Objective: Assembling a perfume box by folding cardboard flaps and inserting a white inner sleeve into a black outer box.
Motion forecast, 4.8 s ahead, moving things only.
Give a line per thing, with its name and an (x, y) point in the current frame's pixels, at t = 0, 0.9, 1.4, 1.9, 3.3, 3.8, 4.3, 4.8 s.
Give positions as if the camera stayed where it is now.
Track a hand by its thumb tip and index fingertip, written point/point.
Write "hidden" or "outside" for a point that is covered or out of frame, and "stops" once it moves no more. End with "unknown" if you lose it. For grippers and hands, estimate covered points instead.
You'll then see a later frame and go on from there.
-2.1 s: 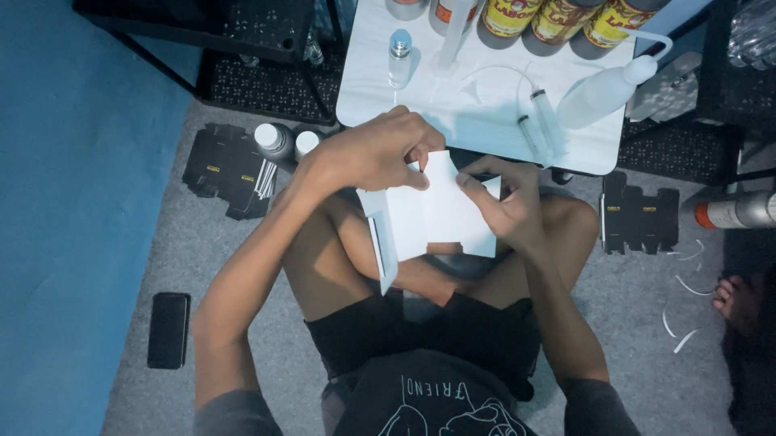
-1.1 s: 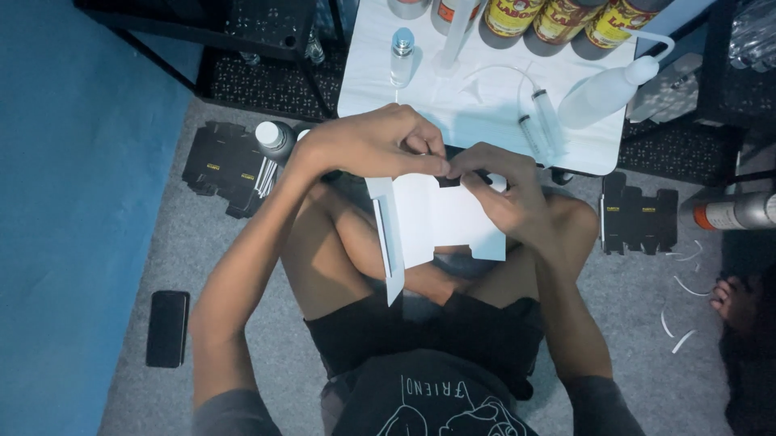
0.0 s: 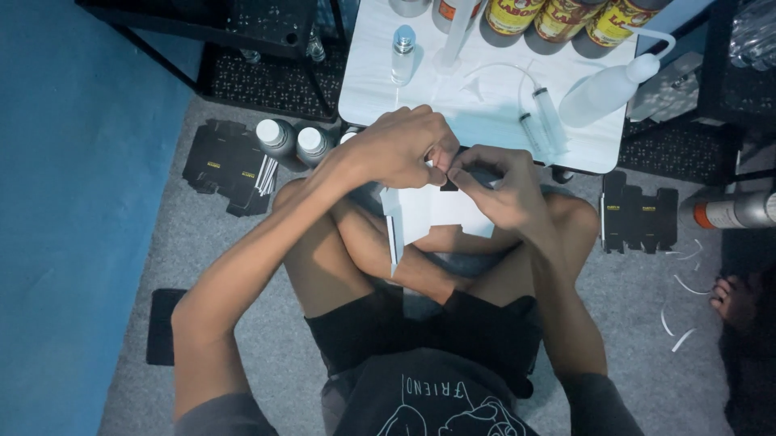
black and white cardboard perfume box blank: (439, 210) (446, 195) (448, 176) (452, 192) (449, 200) (449, 193) (450, 196) (445, 203)
left hand: (440, 177)/(441, 174) (410, 156)/(424, 142) (426, 150)/(437, 105) (445, 171)/(444, 160) (444, 179)/(439, 166) (443, 168)/(435, 162) (442, 166)/(441, 163) (438, 171)/(439, 163)
right hand: (455, 167)/(455, 176) (478, 157)/(473, 156) (470, 164)/(474, 155) (470, 166)/(465, 163) (454, 197)/(452, 143) (465, 168)/(456, 157) (463, 162)/(457, 166) (461, 166)/(452, 173)

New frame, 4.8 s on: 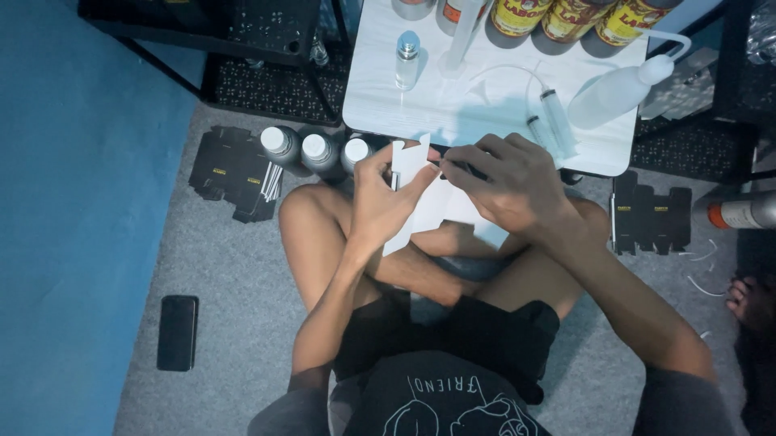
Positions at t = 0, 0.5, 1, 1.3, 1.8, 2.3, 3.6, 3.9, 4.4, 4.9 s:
black and white cardboard perfume box blank: (444, 201) (438, 206) (447, 206) (448, 203) (450, 209) (447, 205) (451, 203) (455, 208) stops
left hand: (435, 169)/(436, 160) (428, 179)/(427, 172) (437, 181)/(437, 162) (432, 178)/(437, 167) (427, 174)/(433, 165) (432, 162)/(436, 156) (434, 160)/(445, 159) (452, 170)/(449, 163) (451, 174)/(453, 162) (438, 173)/(451, 164)
right hand: (458, 163)/(450, 170) (471, 173)/(461, 172) (461, 180)/(453, 173) (459, 174)/(453, 172) (454, 175)/(455, 178) (468, 176)/(463, 164) (476, 164)/(465, 157) (476, 171)/(463, 168) (476, 174)/(474, 169) (468, 178)/(470, 172)

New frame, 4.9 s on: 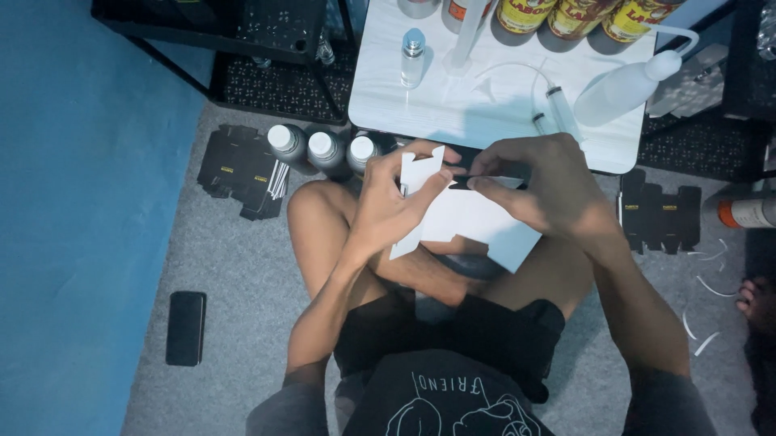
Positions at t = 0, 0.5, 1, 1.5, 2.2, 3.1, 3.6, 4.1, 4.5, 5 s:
black and white cardboard perfume box blank: (464, 212) (465, 208) (470, 208) (479, 197) (480, 203) (482, 208) (492, 209) (493, 206) (493, 206) (484, 189)
left hand: (444, 173)/(457, 164) (446, 164)/(455, 141) (450, 172)/(444, 126) (439, 166)/(440, 137) (426, 155)/(450, 165) (453, 174)/(455, 168) (449, 174)/(459, 167) (452, 170)/(461, 165) (475, 220)/(470, 138) (443, 164)/(458, 148)
right hand: (474, 179)/(477, 172) (479, 176)/(481, 175) (485, 177)/(488, 173) (499, 172)/(504, 168) (505, 168)/(509, 165) (495, 177)/(501, 175) (505, 185)/(509, 180) (506, 181)/(508, 176) (506, 173)/(502, 168) (506, 208)/(512, 133)

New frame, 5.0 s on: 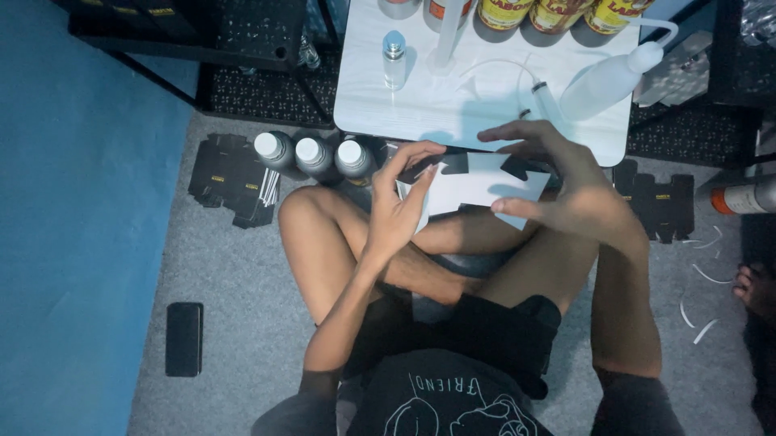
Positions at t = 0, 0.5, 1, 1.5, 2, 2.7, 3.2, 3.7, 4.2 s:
black and white cardboard perfume box blank: (473, 188) (470, 191) (474, 189) (500, 163) (493, 157) (546, 180) (544, 173) (545, 203) (542, 189)
left hand: (431, 164)/(445, 148) (436, 173)/(443, 149) (459, 174)/(440, 136) (451, 191)/(431, 148) (463, 198)/(430, 174) (464, 213)/(468, 193) (463, 212)/(469, 210) (466, 235)/(474, 235) (467, 231)/(476, 231)
right hand: (495, 206)/(498, 130) (489, 168)/(479, 151) (486, 161)/(471, 144) (526, 117)/(528, 98) (492, 203)/(505, 188) (468, 206)/(475, 192) (468, 210)/(474, 196) (473, 228)/(476, 223) (479, 221)/(480, 218)

